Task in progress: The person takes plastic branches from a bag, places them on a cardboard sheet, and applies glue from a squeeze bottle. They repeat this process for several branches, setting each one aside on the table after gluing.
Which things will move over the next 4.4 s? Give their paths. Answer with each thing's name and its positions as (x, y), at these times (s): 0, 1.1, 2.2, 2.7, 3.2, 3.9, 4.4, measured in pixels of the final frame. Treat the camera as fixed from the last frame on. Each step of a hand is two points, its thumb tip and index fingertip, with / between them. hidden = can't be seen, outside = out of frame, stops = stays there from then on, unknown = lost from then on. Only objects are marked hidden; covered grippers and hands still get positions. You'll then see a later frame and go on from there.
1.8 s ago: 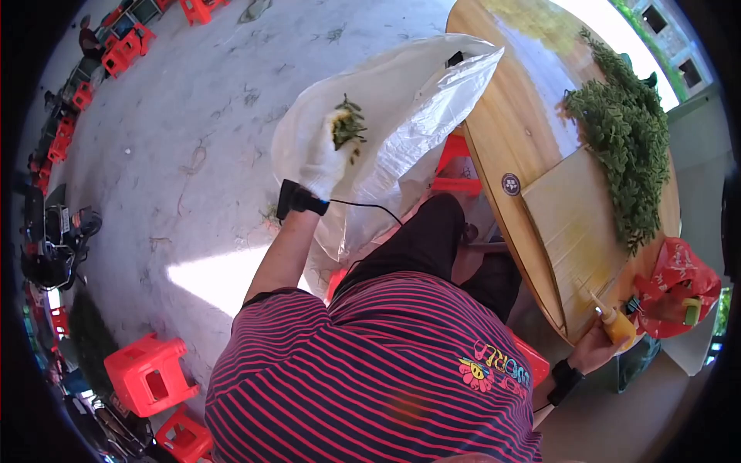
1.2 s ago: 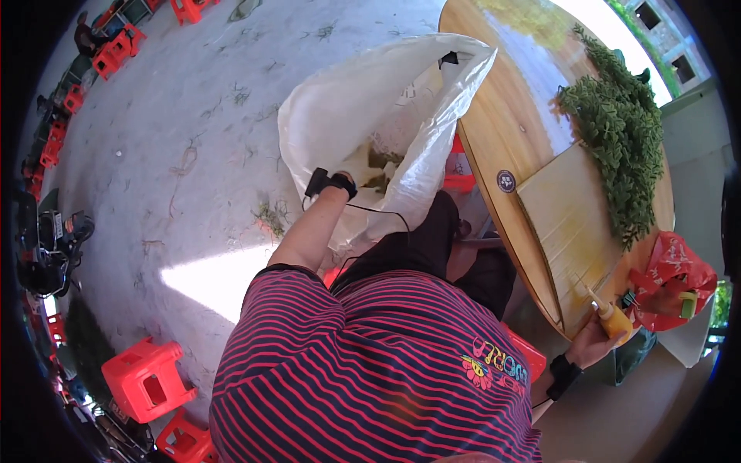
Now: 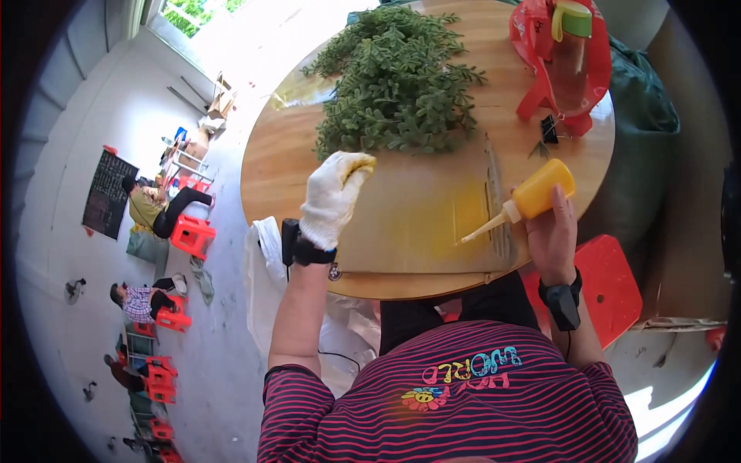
yellow glue squeeze bottle: (540, 191) (549, 190) (557, 188) (556, 189) (566, 187) (543, 173) (535, 173)
green plastic sprig: hidden (405, 160) (431, 222) (429, 208) (435, 204) (434, 212) (434, 212)
left hand: (363, 168)/(366, 160) (378, 173)/(384, 171) (416, 225)/(417, 204) (403, 197)/(407, 183) (427, 212)/(420, 197) (433, 224)/(424, 199) (434, 224)/(425, 199)
right hand: (563, 188)/(547, 173) (569, 189)/(550, 175) (579, 187)/(558, 171) (580, 188)/(559, 170) (590, 186)/(573, 167) (565, 172)/(556, 150) (556, 171)/(547, 150)

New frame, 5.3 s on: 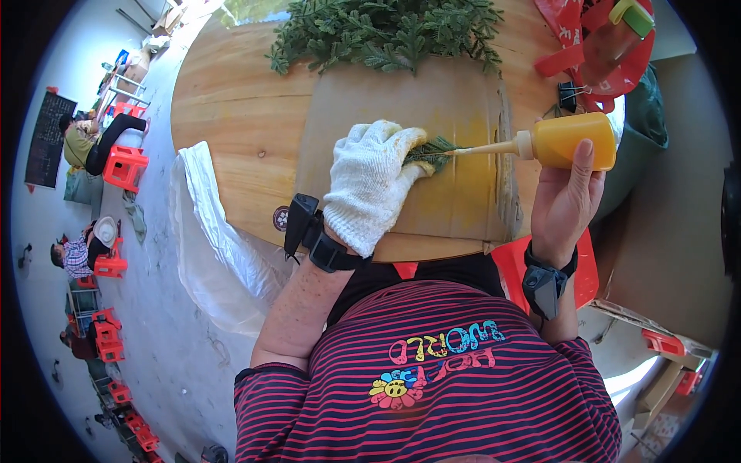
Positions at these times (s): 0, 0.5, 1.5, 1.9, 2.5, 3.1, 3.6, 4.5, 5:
yellow glue squeeze bottle: (568, 141) (582, 145) (588, 157) (592, 168) (601, 181) (572, 162) (560, 161) (576, 169) (598, 169)
green plastic sprig: (430, 153) (435, 154) (441, 162) (443, 166) (440, 162) (316, 129) stops
green plastic sprig: hidden hidden hidden hidden hidden hidden hidden (396, 88) (440, 153)
right hand: (594, 148)/(587, 122) (606, 152)/(597, 126) (615, 165)/(603, 138) (615, 177)/(607, 153) (624, 191)/(612, 167) (596, 169)/(579, 144) (586, 169)/(568, 146) (599, 179)/(584, 153) (623, 179)/(607, 150)

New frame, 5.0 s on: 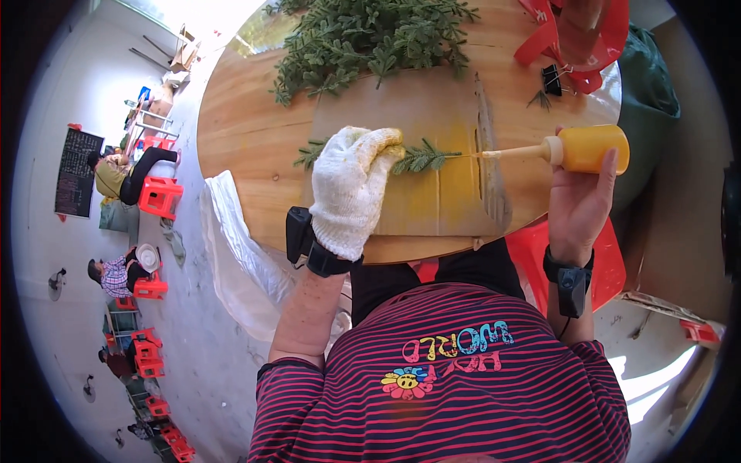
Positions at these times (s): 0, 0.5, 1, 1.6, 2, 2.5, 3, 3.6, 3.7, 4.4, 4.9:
yellow glue squeeze bottle: (591, 149) (562, 126) (548, 124) (558, 128) (571, 136) (589, 145) (588, 148) (563, 147) (560, 146) (552, 150) (575, 153)
green plastic sprig: (421, 159) (427, 160) (424, 160) (428, 161) (430, 161) (433, 160) (428, 162) hidden hidden hidden (274, 160)
green plastic sprig: hidden hidden hidden hidden hidden hidden hidden hidden hidden (319, 95) (413, 164)
left hand: (400, 159)/(395, 134) (417, 175)/(407, 148) (417, 176)/(408, 149) (422, 177)/(412, 150) (418, 176)/(410, 150) (421, 176)/(411, 151) (412, 176)/(404, 154) (297, 143)/(283, 129) (320, 114)/(305, 98) (302, 95)/(297, 88) (371, 165)/(365, 148)
right hand: (617, 155)/(598, 128) (589, 129)/(575, 102) (573, 127)/(566, 100) (581, 128)/(576, 107) (594, 138)/(588, 118) (609, 148)/(602, 128) (610, 151)/(592, 127) (585, 150)/(567, 128) (584, 150)/(564, 128) (577, 155)/(562, 134) (600, 157)/(581, 134)

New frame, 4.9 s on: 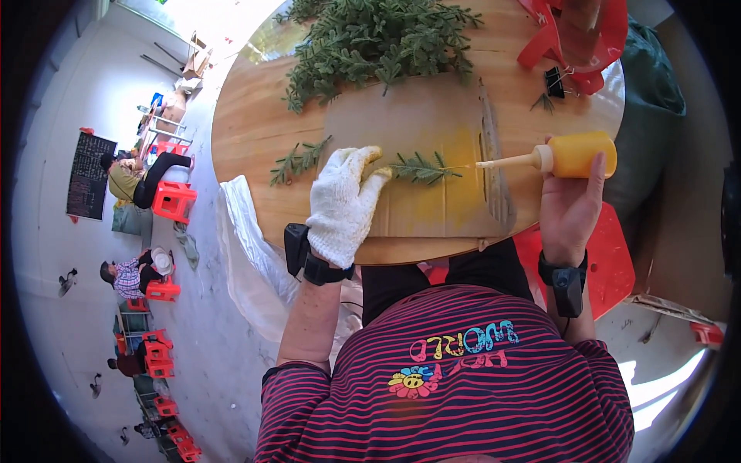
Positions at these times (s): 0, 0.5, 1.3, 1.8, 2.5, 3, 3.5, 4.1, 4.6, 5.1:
yellow glue squeeze bottle: (579, 155) (574, 152) (546, 145) (559, 150) (581, 161) (592, 173) (607, 177) (567, 155) (555, 151) (558, 149)
green plastic sprig: (421, 170) (431, 169) (434, 171) (438, 175) (440, 174) (440, 177) (440, 176) (325, 137) (298, 152) (287, 168)
left hand: (381, 172)/(375, 156) (419, 185)/(409, 162) (422, 187)/(411, 165) (423, 188)/(412, 169) (423, 189)/(412, 171) (424, 188)/(413, 171) (415, 182)/(403, 169) (310, 136)/(300, 131) (284, 151)/(288, 138) (259, 172)/(262, 148)
right hand: (604, 158)/(585, 136) (600, 154)/(583, 132) (566, 147)/(566, 123) (579, 153)/(578, 131) (604, 167)/(599, 144) (616, 179)/(608, 155) (626, 185)/(616, 161) (592, 159)/(571, 135) (580, 151)/(559, 132) (581, 150)/(561, 129)

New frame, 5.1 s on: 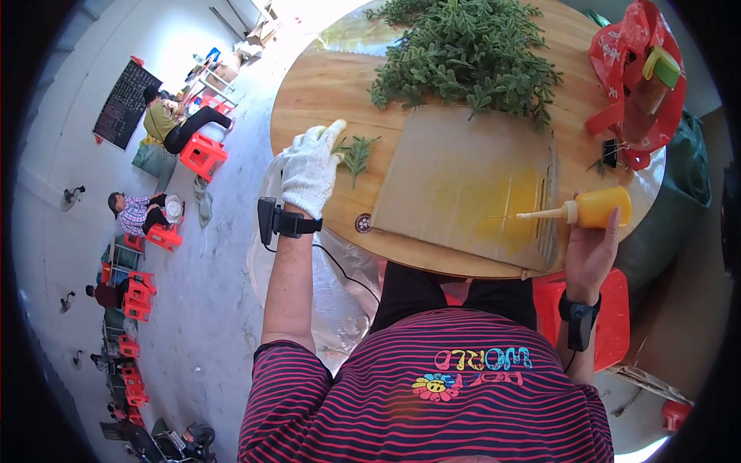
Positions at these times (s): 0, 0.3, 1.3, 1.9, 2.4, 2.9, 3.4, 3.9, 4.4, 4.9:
yellow glue squeeze bottle: (600, 208) (601, 208) hidden (600, 208) (600, 208) (602, 207) (608, 200) (604, 186) (613, 191) (615, 192)
green plastic sprig: (357, 154) (348, 150) (350, 155) (376, 132) (351, 113) (354, 152) (252, 204) hidden hidden hidden
left hand: (328, 148)/(339, 127) (324, 154)/(333, 140) (333, 142)/(336, 132) (343, 126)/(337, 112) (352, 123)/(352, 104) (351, 164)/(351, 136) (262, 201)/(244, 186) (379, 288)/(369, 275) (320, 263)/(316, 256) (269, 217)/(274, 208)

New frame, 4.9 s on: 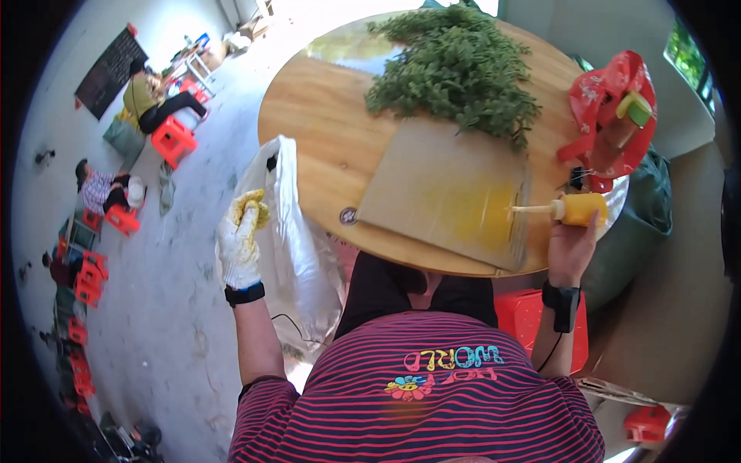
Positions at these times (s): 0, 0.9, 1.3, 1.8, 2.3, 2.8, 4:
yellow glue squeeze bottle: (581, 210) (561, 211) (564, 215) (573, 215) (580, 218) (582, 218) (578, 194)
green plastic sprig: hidden hidden (472, 132) (477, 192) (475, 184) (468, 186) (472, 198)
left hand: (254, 197)/(259, 190) (452, 87)/(454, 79) (453, 113)/(462, 111) (459, 158)/(465, 145) (458, 193)/(468, 170) (450, 176)/(454, 164) (461, 211)/(467, 185)
right hand: (599, 215)/(587, 194) (577, 214)/(564, 201) (581, 219)/(566, 203) (591, 221)/(578, 204) (598, 224)/(587, 206) (599, 223)/(589, 206) (599, 197)/(590, 178)

